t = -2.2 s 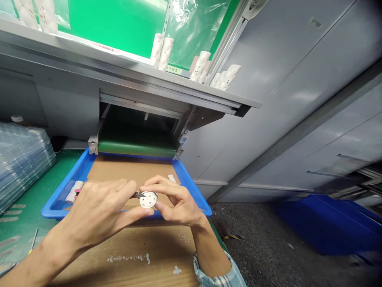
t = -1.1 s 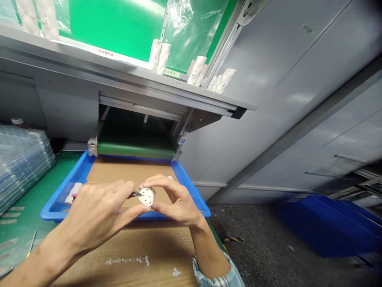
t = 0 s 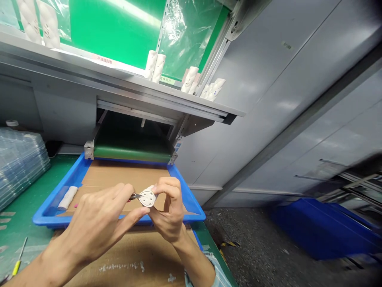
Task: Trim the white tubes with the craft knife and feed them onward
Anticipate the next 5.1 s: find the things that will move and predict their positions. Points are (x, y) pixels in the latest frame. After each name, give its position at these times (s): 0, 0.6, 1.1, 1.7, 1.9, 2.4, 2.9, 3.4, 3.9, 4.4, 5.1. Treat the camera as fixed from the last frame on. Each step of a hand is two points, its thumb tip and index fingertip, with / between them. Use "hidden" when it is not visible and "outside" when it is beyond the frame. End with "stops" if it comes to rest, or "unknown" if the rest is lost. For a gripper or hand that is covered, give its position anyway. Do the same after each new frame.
white patterned tube: (148, 196) (147, 197) (146, 197) (143, 192) (143, 192) (145, 190) (139, 196) (147, 186) (144, 187) (143, 188) (141, 194)
pink craft knife: (133, 197) (133, 199) (132, 206) (129, 194) (130, 194) (129, 205) (123, 198) (131, 185) (133, 188) (127, 192) (118, 199)
left hand: (143, 205)/(129, 204) (141, 202)/(127, 210) (141, 203)/(131, 211) (140, 197)/(124, 203) (140, 198)/(125, 205) (140, 202)/(127, 212) (143, 202)/(135, 180) (127, 188)/(138, 173) (131, 193)/(142, 179) (129, 193)/(142, 179) (137, 195)/(141, 179)
right hand: (145, 195)/(151, 191) (146, 195)/(151, 192) (143, 196)/(149, 191) (137, 201)/(147, 188) (138, 198)/(149, 190) (138, 196)/(148, 185) (127, 207)/(130, 187) (142, 194)/(145, 178) (141, 193)/(143, 178) (142, 193)/(142, 178) (138, 201)/(148, 176)

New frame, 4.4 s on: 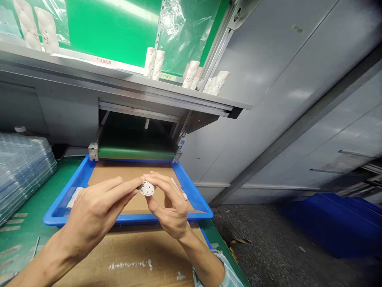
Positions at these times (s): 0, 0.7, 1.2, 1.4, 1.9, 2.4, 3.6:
white patterned tube: (147, 188) (145, 194) (149, 197) (150, 197) (148, 186) (145, 193) (151, 190)
pink craft knife: (131, 193) (122, 199) (118, 230) (112, 214) (125, 188) (127, 192) (141, 210)
left hand: (133, 193)/(145, 179) (141, 195)/(144, 179) (146, 224)/(165, 217) (140, 207)/(151, 205) (136, 192)/(126, 195) (144, 198)/(123, 200) (139, 203)/(151, 191)
right hand: (146, 193)/(145, 178) (142, 202)/(151, 176) (163, 191)/(141, 174) (156, 199)/(145, 172) (143, 192)/(143, 174) (142, 198)/(138, 179) (156, 178)/(151, 171)

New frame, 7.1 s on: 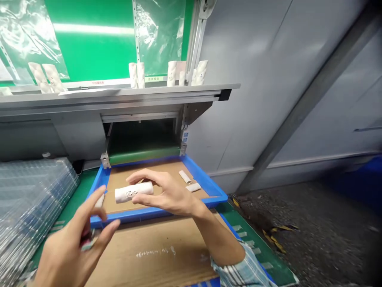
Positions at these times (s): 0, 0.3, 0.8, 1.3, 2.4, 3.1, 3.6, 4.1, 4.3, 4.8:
white patterned tube: (134, 192) (143, 175) (143, 173) (138, 175) (140, 175) (141, 171) (141, 175) (142, 176) (142, 176) (138, 173)
pink craft knife: hidden (115, 187) (118, 186) (115, 189) (117, 193) (123, 178) (83, 199) (82, 198) (81, 197) (115, 186)
right hand: (129, 201)/(127, 186) (144, 185)/(141, 169) (144, 182)/(143, 170) (149, 177)/(136, 166) (156, 163)/(138, 165) (146, 176)/(141, 166) (144, 179)/(139, 170) (145, 180)/(140, 171) (145, 180)/(140, 172) (145, 179)/(140, 174)

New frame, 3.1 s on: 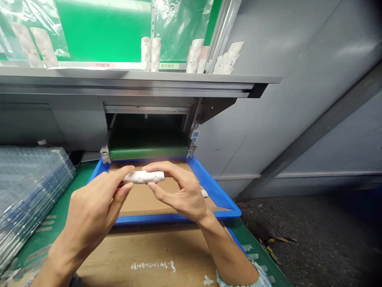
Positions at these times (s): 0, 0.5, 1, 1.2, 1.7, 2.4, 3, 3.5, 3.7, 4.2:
white patterned tube: (144, 177) (143, 182) (144, 184) (144, 184) (140, 179) (143, 180) (143, 181) (139, 185) (142, 179) (138, 187)
pink craft knife: (121, 184) (67, 207) (66, 207) (65, 205) (110, 193) (112, 191) (114, 192) (125, 198) (119, 183) (123, 188)
left hand: (128, 185)/(131, 170) (137, 188)/(134, 175) (137, 189)/(133, 176) (138, 190)/(134, 176) (133, 181)/(137, 174) (135, 185)/(136, 174) (135, 187)/(138, 173) (142, 192)/(138, 177) (130, 185)/(129, 182) (138, 195)/(120, 198)
right hand: (149, 183)/(145, 171) (147, 187)/(142, 177) (148, 189)/(143, 178) (149, 189)/(143, 179) (148, 188)/(142, 182) (146, 189)/(142, 166) (146, 189)/(142, 165) (138, 191)/(138, 177) (140, 187)/(137, 173) (143, 194)/(131, 180)

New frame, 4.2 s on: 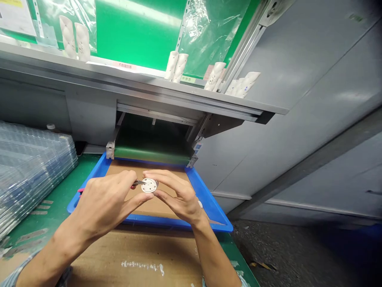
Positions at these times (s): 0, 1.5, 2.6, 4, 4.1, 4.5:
pink craft knife: (135, 183) (131, 190) (138, 187) (122, 193) (124, 193) (133, 183)
left hand: (151, 193)/(129, 192) (146, 190)/(149, 176) (150, 193)/(132, 195) (142, 184)/(151, 184) (146, 189)/(153, 183) (146, 184)/(143, 179)
right hand: (152, 192)/(144, 177) (152, 192)/(150, 176) (150, 194)/(143, 177) (149, 195)/(151, 184) (150, 193)/(151, 181) (148, 190)/(147, 179)

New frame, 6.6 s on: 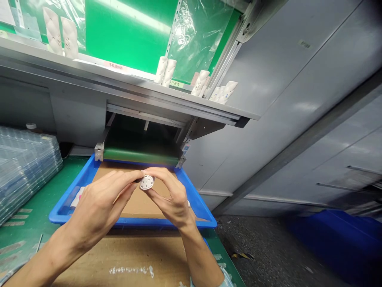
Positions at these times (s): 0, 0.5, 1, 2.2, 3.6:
white patterned tube: (147, 183) (141, 187) (144, 184) (144, 184) (148, 195)
pink craft knife: (132, 186) (121, 192) (133, 189) (131, 193) (124, 214)
left hand: (135, 187)/(145, 173) (139, 191)/(141, 168) (142, 192)/(128, 198) (139, 191)/(126, 201) (142, 203)/(143, 188)
right hand: (143, 185)/(142, 175) (143, 193)/(141, 178) (141, 186)/(145, 176) (142, 186)/(146, 175) (140, 200)/(149, 185)

